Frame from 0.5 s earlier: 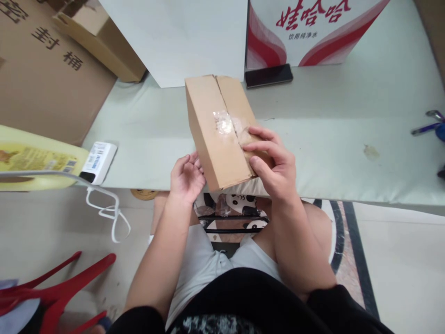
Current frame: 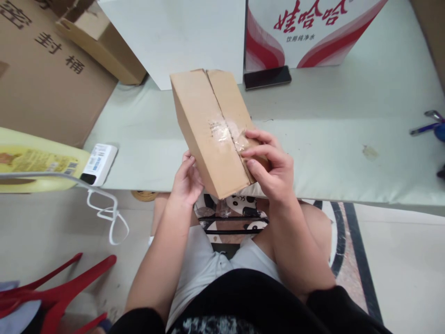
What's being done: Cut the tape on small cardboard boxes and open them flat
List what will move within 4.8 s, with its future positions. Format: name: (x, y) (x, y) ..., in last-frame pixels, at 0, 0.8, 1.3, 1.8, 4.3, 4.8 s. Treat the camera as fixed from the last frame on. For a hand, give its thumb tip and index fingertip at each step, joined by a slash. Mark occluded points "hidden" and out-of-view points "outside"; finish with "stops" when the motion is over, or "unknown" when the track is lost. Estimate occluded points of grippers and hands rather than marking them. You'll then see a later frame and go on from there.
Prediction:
small taped cardboard box: (214, 133) (205, 125) (210, 107) (211, 110) (217, 141) (224, 149)
right hand: (247, 161)/(240, 158) (260, 146)/(247, 142) (259, 136)/(244, 138) (259, 137)/(243, 139) (244, 157)/(237, 148) (255, 151)/(247, 141)

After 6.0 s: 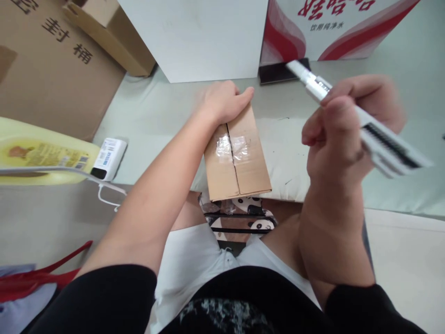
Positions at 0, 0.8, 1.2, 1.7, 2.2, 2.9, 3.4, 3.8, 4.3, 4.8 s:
small taped cardboard box: (236, 151) (236, 153) (235, 153) (235, 154) (236, 154) (237, 148) (226, 150) (213, 163) (230, 141) (224, 135)
silver utility knife: (355, 116) (276, 158) (269, 166) (253, 170) (268, 184) (302, 122) (266, 131) stops
right hand: (326, 98)/(319, 113) (250, 146)/(244, 149) (242, 150)/(238, 149) (234, 154)/(233, 152) (237, 173)/(244, 185) (274, 132)/(288, 106) (270, 155)/(261, 132) (239, 161)/(241, 135) (256, 135)/(265, 116) (261, 137)/(267, 102)

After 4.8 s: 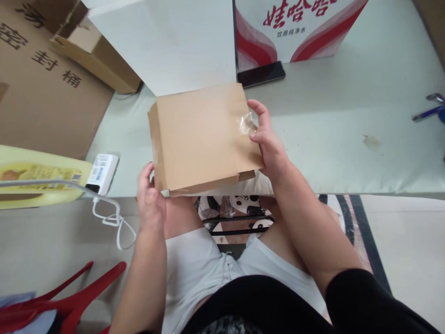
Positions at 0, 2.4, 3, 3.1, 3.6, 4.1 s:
small taped cardboard box: (205, 139) (180, 181) (195, 182) (197, 187) (200, 167) (215, 143)
right hand: (240, 137)/(242, 105) (255, 188)/(223, 190) (229, 171)/(221, 147) (230, 166)/(224, 135) (235, 146)/(231, 121) unknown

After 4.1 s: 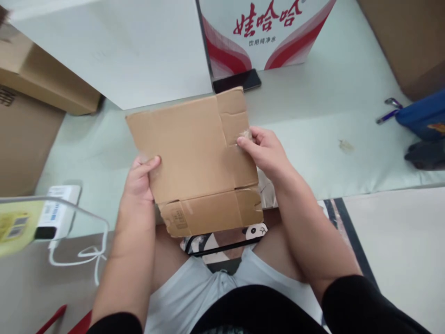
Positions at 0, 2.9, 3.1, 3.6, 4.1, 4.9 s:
small cardboard box with torn flap: (49, 74) (49, 74) (49, 74) (49, 74) (35, 66) (118, 164)
left hand: (162, 156)/(155, 150) (99, 140)/(107, 139) (77, 146)/(89, 143) (7, 164)/(31, 160) outside/(8, 169) outside

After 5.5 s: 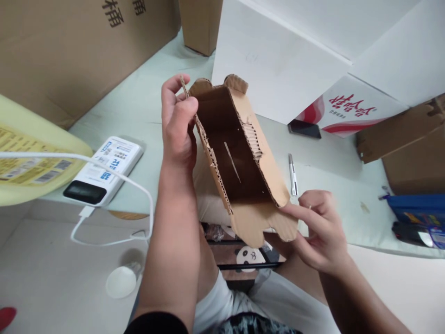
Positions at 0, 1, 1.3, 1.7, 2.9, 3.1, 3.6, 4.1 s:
small cardboard box with torn flap: (238, 160) (256, 146) (256, 146) (250, 154) (275, 140) (268, 140) (268, 145) (271, 162)
piece of clear tape: hidden hidden hidden hidden hidden hidden (313, 134) (274, 153)
left hand: (199, 88)/(189, 82) (186, 77)/(197, 113) (206, 81)/(209, 105) (232, 121)/(236, 113) (238, 109)/(250, 125) (243, 111)/(254, 131) (247, 137)/(252, 146) (249, 154)/(243, 157)
right hand: (292, 221)/(278, 205) (297, 176)/(296, 167) (285, 174)/(327, 146) (288, 193)/(294, 167) (294, 189)/(332, 157) (299, 190)/(321, 157) (300, 192)/(292, 180) (278, 205)/(274, 208)

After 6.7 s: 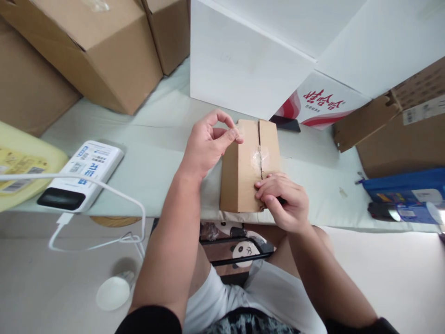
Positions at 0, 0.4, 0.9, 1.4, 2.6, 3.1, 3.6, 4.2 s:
piece of clear tape: (240, 133) (244, 129) (248, 135) (248, 139) (229, 152) (244, 157) stops
left hand: (241, 130)/(233, 130) (247, 123)/(232, 130) (260, 134)/(249, 138) (242, 141)/(251, 134) (236, 149)/(230, 151) (248, 164)/(248, 159) (250, 161)/(248, 157) (252, 158)/(242, 154)
right hand: (263, 194)/(262, 206) (263, 193)/(262, 206) (263, 193)/(262, 206) (263, 194)/(263, 205) (254, 174)/(255, 178) (245, 162)/(250, 161) (251, 161)/(246, 166) (244, 164)/(247, 158)

